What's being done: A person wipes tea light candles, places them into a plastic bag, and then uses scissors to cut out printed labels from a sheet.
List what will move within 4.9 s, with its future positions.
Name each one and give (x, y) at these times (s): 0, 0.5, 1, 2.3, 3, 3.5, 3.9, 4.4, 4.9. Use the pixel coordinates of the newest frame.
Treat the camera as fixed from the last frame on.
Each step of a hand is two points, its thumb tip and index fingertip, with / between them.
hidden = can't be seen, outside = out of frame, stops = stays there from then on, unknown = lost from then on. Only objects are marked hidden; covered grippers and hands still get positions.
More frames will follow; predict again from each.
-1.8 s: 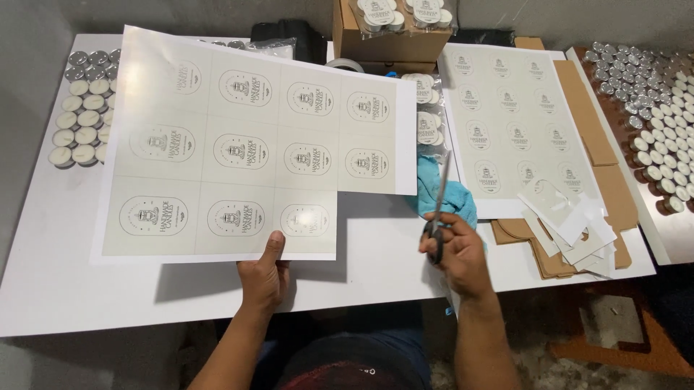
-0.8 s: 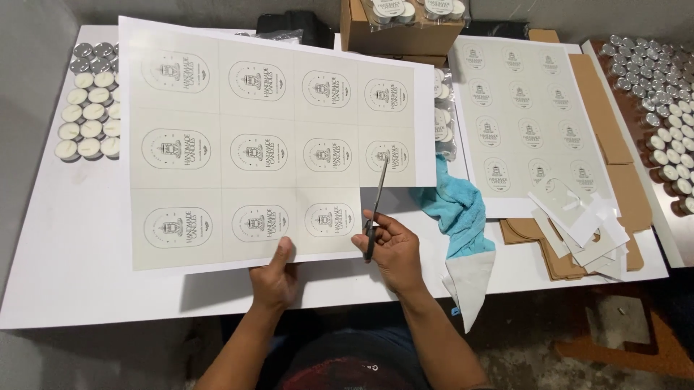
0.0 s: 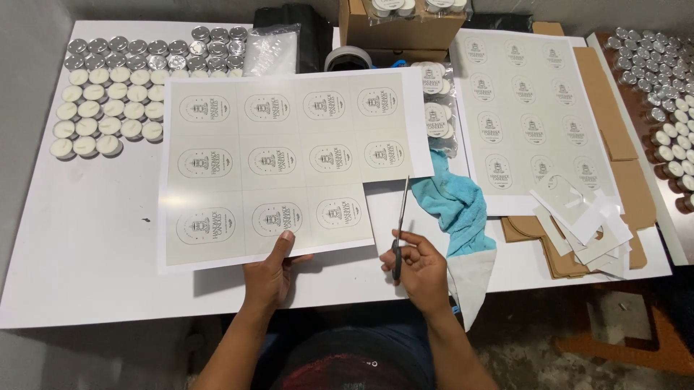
black-handled scissors: (399, 236) (393, 265) (370, 288) (340, 284) stops
printed label sheet with notched corner: (298, 163) (301, 161) (303, 161) (319, 169) stops
single printed candle label: (337, 212) (340, 212) (341, 212) (358, 219) stops
left hand: (287, 247)/(277, 230) (295, 233)/(297, 235) (296, 230)/(299, 238) (312, 239)/(311, 239) (313, 241)/(312, 254) (313, 240)/(311, 235) (312, 239)/(307, 230) (316, 242)/(312, 236) (317, 242)/(314, 238)
right hand: (383, 256)/(393, 233) (392, 294)/(381, 266) (364, 324)/(359, 292) (331, 302)/(329, 287) (333, 302)/(331, 286) (331, 303)/(331, 287) (329, 305)/(331, 289) (329, 306)/(346, 260) (330, 305)/(342, 260)

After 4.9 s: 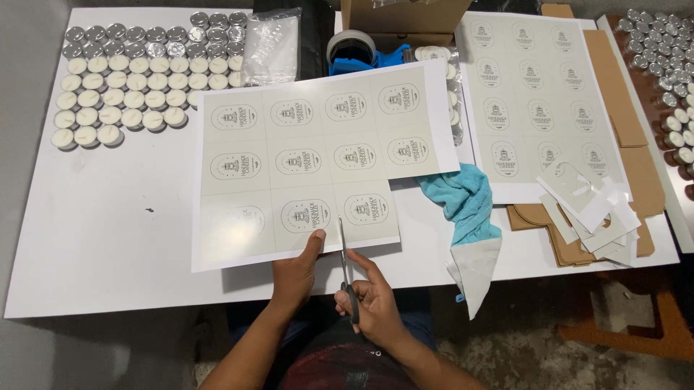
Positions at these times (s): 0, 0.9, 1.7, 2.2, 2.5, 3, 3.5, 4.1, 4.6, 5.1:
black-handled scissors: (346, 276) (349, 271) (352, 265) stops
printed label sheet with notched corner: (327, 160) (329, 163) (333, 169) (332, 169) (334, 170) stops
single printed candle label: (365, 210) (368, 213) (372, 218) (372, 218) (375, 219) stops
left hand: (322, 232)/(318, 229) (325, 235)/(318, 226) (329, 241)/(321, 230) (329, 242)/(321, 230) (331, 244)/(321, 229) (331, 245)/(322, 232) (334, 248)/(320, 232) stops
right hand: (335, 295)/(347, 250) (341, 290)/(351, 249) (344, 284)/(347, 252) (345, 278)/(342, 267) (343, 283)/(354, 273) (341, 285)/(349, 259) (346, 282)/(364, 279) (348, 283)/(348, 273) (347, 281)/(348, 275) (346, 283)/(350, 259)

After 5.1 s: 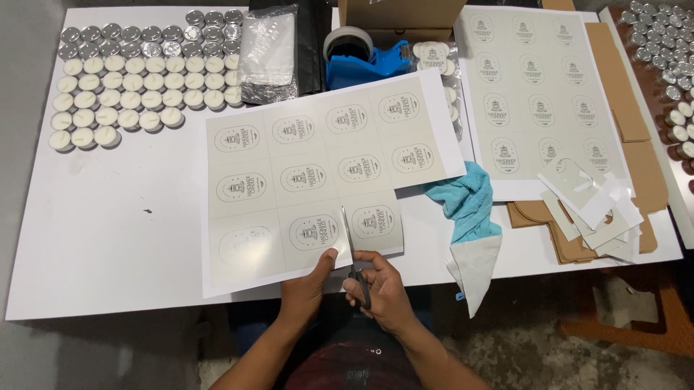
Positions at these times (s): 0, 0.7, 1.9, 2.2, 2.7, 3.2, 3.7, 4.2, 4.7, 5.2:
black-handled scissors: (354, 262) (355, 260) (355, 255) (356, 256) (360, 277) (443, 247) (402, 90) (404, 88) (432, 77) (367, 212)
printed label sheet with notched corner: (331, 174) (332, 180) (334, 182) (334, 183) (326, 182) (284, 190) (256, 134) (293, 131) (338, 117) (339, 117)
single printed candle label: (373, 222) (375, 227) (376, 229) (376, 230) (369, 230) (362, 229) (287, 244) (242, 216) (297, 166) (298, 166)
left hand: (333, 251)/(320, 232) (335, 255)/(326, 240) (337, 258)/(324, 238) (336, 259)/(325, 239) (323, 257)/(321, 256) (271, 279)/(258, 275) (202, 222)/(170, 190) (173, 134)/(197, 104) (291, 160)/(271, 126) (285, 158)/(255, 127)
right hand: (344, 283)/(349, 258) (349, 277)/(351, 270) (350, 272)/(352, 265) (348, 273)/(351, 266) (360, 294)/(358, 287) (438, 297)/(431, 253) (383, 136)/(394, 91) (375, 128)/(394, 91) (403, 108)/(426, 80) (367, 223)/(362, 223)

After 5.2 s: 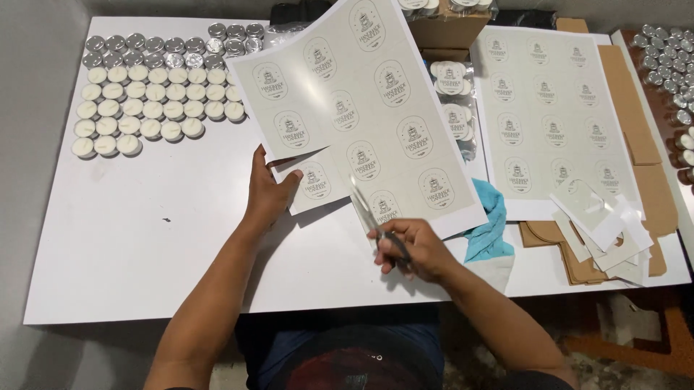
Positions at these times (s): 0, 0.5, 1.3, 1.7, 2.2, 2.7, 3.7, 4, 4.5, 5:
black-handled scissors: (378, 229) (370, 235) (367, 221) (366, 219) (365, 219) (365, 218) (363, 212) stops
left hand: (298, 172)/(269, 139) (312, 178)/(298, 166) (320, 197)/(312, 184) (319, 195)/(311, 183) (317, 195)/(310, 181) (317, 195)/(310, 181) (318, 197)/(312, 182) (321, 195)/(313, 182) (323, 185)/(313, 176) (325, 187)/(312, 178)
right hand: (379, 241)/(373, 239) (370, 239)/(368, 249) (362, 228)/(364, 234) (364, 227)/(363, 232) (363, 229)/(363, 230) (360, 231)/(360, 228) (358, 222)/(359, 223) stops

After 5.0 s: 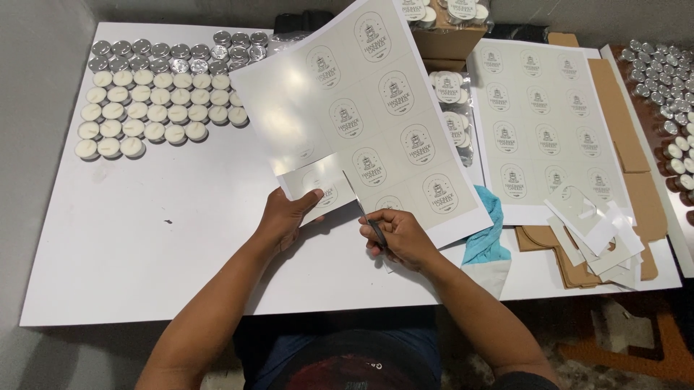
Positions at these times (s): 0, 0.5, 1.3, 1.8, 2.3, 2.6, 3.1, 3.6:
black-handled scissors: (364, 214) (365, 209) (363, 209) (365, 207) (366, 207) (366, 206) (365, 206) (391, 193)
printed label sheet with notched corner: (356, 140) (361, 140) (360, 140) (366, 142) (367, 143) (366, 143) (363, 143) (355, 167)
left hand: (328, 191)/(315, 181) (325, 200)/(314, 190) (333, 195)/(320, 183) (332, 202)/(320, 191) (334, 202)/(321, 189) (336, 201)/(323, 189) (337, 202)/(326, 190) (324, 188)/(314, 177)
right hand: (360, 229)/(361, 224) (359, 221)/(360, 219) (358, 222)/(360, 217) (360, 215)/(361, 213) (359, 218)/(361, 214) (360, 217)/(361, 212) (359, 218)/(361, 210) (380, 215)/(387, 197)

